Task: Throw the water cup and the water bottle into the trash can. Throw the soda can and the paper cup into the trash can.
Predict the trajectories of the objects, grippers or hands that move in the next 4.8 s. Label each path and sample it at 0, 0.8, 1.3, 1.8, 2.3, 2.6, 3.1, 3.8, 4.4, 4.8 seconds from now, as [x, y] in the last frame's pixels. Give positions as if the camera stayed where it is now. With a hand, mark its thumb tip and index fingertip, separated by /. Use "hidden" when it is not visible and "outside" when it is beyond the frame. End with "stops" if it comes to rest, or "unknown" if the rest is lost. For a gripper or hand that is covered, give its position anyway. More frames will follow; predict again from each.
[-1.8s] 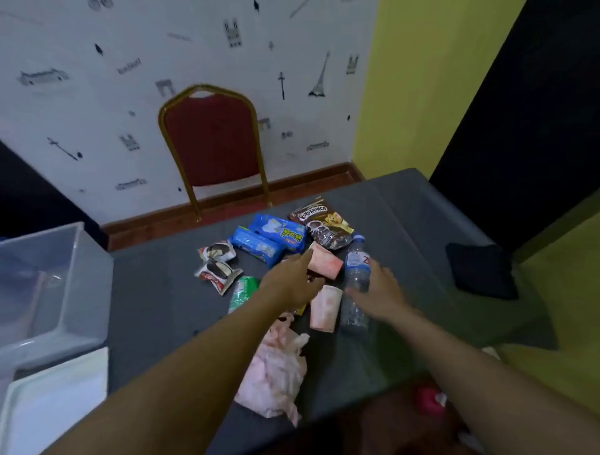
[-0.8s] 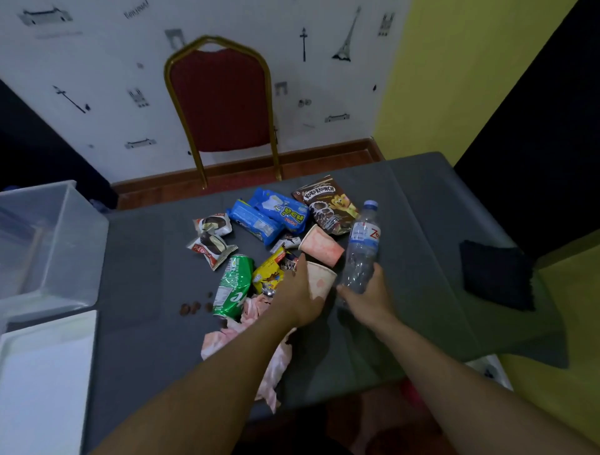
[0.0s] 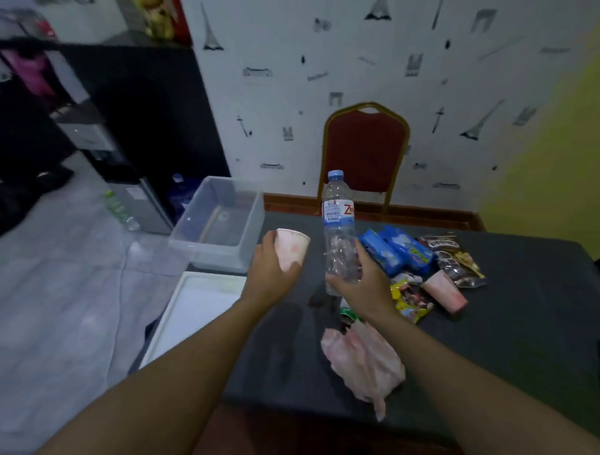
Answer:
pale pink paper cup: [290, 250] [115, 279] [120, 294] [158, 316] [172, 327] [177, 329] [177, 329] [177, 329] hidden hidden
clear plastic water bottle: [339, 232] [175, 252] [169, 270] [198, 303] [204, 325] [201, 333] [201, 333] [201, 333] hidden hidden
left hand: [298, 261]/[276, 233] [99, 288]/[75, 272] [102, 287]/[84, 288] [129, 300]/[119, 301] [148, 303]/[143, 305] [134, 288]/[136, 291] [112, 238]/[112, 233] [158, 188]/[164, 180] [263, 199]/[261, 186] [306, 214]/[305, 197]
right hand: [325, 276]/[356, 239] [145, 291]/[164, 255] [138, 278]/[150, 263] [150, 280]/[163, 270] [157, 301]/[175, 288] [150, 285]/[166, 278] [121, 237]/[146, 228] [175, 193]/[204, 183] [280, 211]/[305, 202] [326, 222]/[353, 216]

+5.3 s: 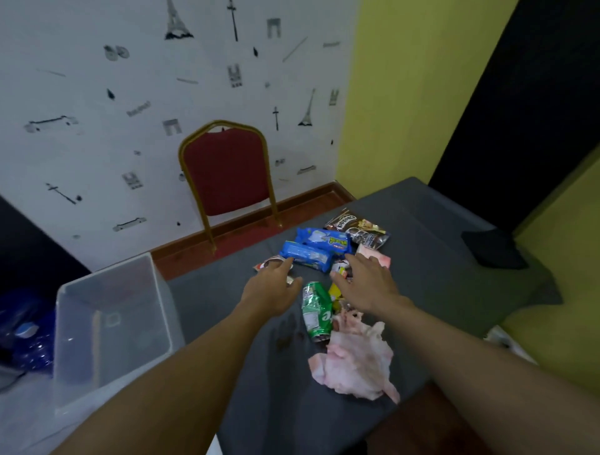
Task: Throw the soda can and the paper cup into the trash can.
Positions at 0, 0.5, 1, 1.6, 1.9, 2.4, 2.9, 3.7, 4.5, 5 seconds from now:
crushed green soda can: [317, 311] [317, 311] [318, 314] [315, 309] [312, 307] [296, 308] [219, 356] outside outside outside
pink paper cup: [374, 257] [374, 257] [365, 259] [364, 263] [366, 267] [355, 257] [264, 302] [81, 449] [77, 450] [131, 453]
left hand: [300, 277]/[289, 256] [326, 286]/[311, 268] [324, 306]/[299, 292] [316, 299]/[304, 288] [313, 297]/[301, 288] [298, 301]/[284, 292] [212, 365]/[192, 356] outside outside outside
right hand: [332, 271]/[346, 254] [364, 266]/[372, 251] [367, 274]/[368, 246] [375, 274]/[372, 249] [380, 282]/[376, 251] [366, 273]/[363, 237] [276, 325]/[267, 282] outside/[38, 445] outside/[23, 453] outside/[90, 444]

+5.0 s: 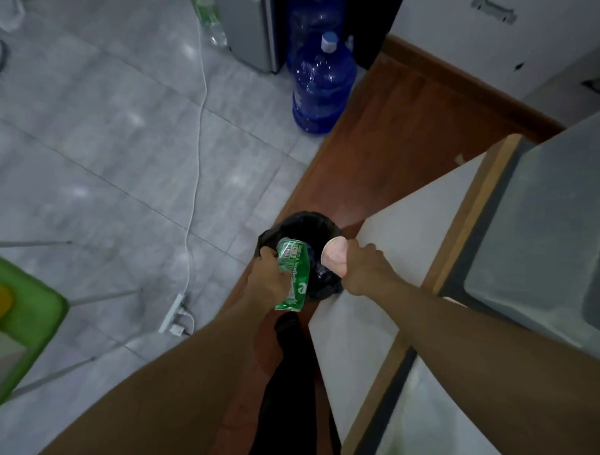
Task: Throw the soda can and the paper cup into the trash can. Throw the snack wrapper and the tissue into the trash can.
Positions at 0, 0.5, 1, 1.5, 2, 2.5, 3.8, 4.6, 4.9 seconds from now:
pink paper cup: [337, 256] [333, 263] [321, 244] [321, 244] [321, 244] [321, 244] hidden hidden hidden
left hand: [288, 269]/[275, 259] [294, 265]/[282, 257] [297, 258]/[285, 246] [292, 242]/[285, 227] [313, 216]/[296, 196] [456, 232]/[411, 174] outside outside outside
right hand: [347, 281]/[354, 240] [336, 275]/[347, 245] [328, 266]/[338, 244] [332, 254]/[345, 239] [353, 226]/[372, 208] [532, 249]/[524, 205] outside outside outside

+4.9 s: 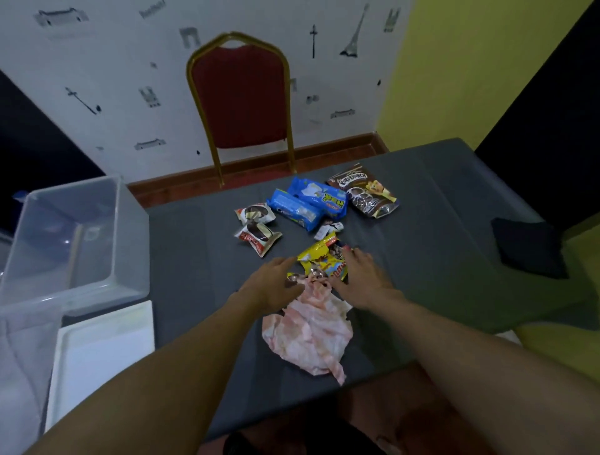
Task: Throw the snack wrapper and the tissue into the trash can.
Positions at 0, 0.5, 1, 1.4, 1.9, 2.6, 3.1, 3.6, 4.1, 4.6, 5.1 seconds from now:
crumpled pink tissue: [310, 329] [321, 332] [311, 298] [295, 262] [287, 278] [291, 276] [294, 263] [270, 261] [207, 276] [50, 355] outside
torn yellow snack wrapper: [322, 259] [319, 257] [336, 245] [340, 239] [339, 244] [340, 249] [341, 247] [334, 248] [297, 250] [181, 290] [86, 348]
left hand: [302, 284]/[295, 255] [314, 346]/[324, 292] [306, 295]/[302, 292] [292, 247]/[287, 240] [283, 267]/[284, 244] [303, 285]/[291, 238] [302, 262]/[293, 265] [274, 260]/[271, 246] [206, 273]/[203, 265] [53, 363]/[63, 357] outside
right hand: [329, 275]/[346, 245] [328, 272]/[330, 237] [342, 255]/[350, 223] [346, 249]/[356, 217] [343, 252]/[355, 221] [345, 257]/[357, 226] [346, 254]/[359, 222] [335, 259]/[353, 225] [296, 266]/[314, 226] [166, 320]/[174, 269] [56, 379]/[50, 335]

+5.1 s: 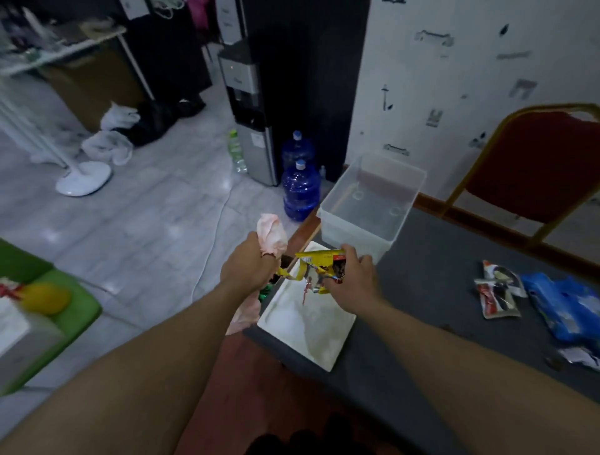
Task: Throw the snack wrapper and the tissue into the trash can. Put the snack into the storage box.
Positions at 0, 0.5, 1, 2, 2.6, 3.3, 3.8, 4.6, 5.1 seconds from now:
crumpled pink tissue: [267, 251] [228, 231] [246, 237] [264, 276] [265, 282] [265, 282] hidden hidden hidden
torn yellow snack wrapper: [321, 267] [278, 253] [284, 262] [286, 289] [281, 281] [281, 281] hidden hidden hidden
left hand: [272, 251]/[263, 245] [237, 226]/[229, 228] [250, 232]/[251, 234] [268, 278]/[266, 275] [252, 246]/[252, 240] [292, 182]/[287, 169] [364, 184]/[358, 165] [509, 249]/[508, 224] [579, 281]/[577, 256]
right hand: [322, 277]/[339, 249] [274, 248]/[285, 221] [274, 249]/[286, 230] [280, 284]/[285, 268] [262, 246]/[271, 236] [307, 181]/[321, 174] [392, 194]/[407, 180] [548, 275]/[583, 271] outside

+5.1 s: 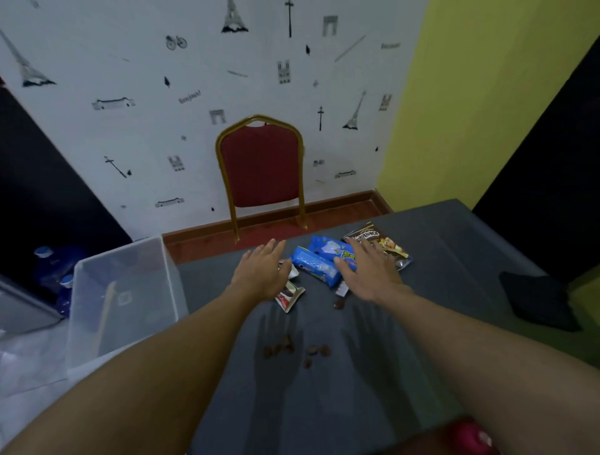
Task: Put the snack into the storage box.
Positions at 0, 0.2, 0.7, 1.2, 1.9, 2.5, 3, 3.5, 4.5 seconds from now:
slim blue snack pack: [315, 265] [315, 265] [315, 265] [322, 269] [323, 259] [261, 238] [128, 280] [113, 331] [114, 333]
blue snack pack with yellow lettering: [335, 251] [335, 251] [335, 251] [335, 255] [338, 233] [292, 219] [185, 234] [117, 264] [123, 291]
left hand: [289, 258]/[282, 238] [310, 256]/[302, 238] [332, 257]/[323, 239] [322, 280]/[321, 250] [319, 264]/[320, 246] [257, 248]/[252, 223] [130, 293]/[112, 267] [105, 345]/[100, 319] [109, 342]/[105, 321]
right hand: [338, 256]/[352, 237] [360, 254]/[371, 237] [370, 256]/[377, 241] [346, 267]/[351, 237] [347, 244]/[348, 222] [304, 235]/[301, 210] [203, 248]/[195, 217] [139, 270]/[123, 249] [139, 275]/[126, 259]

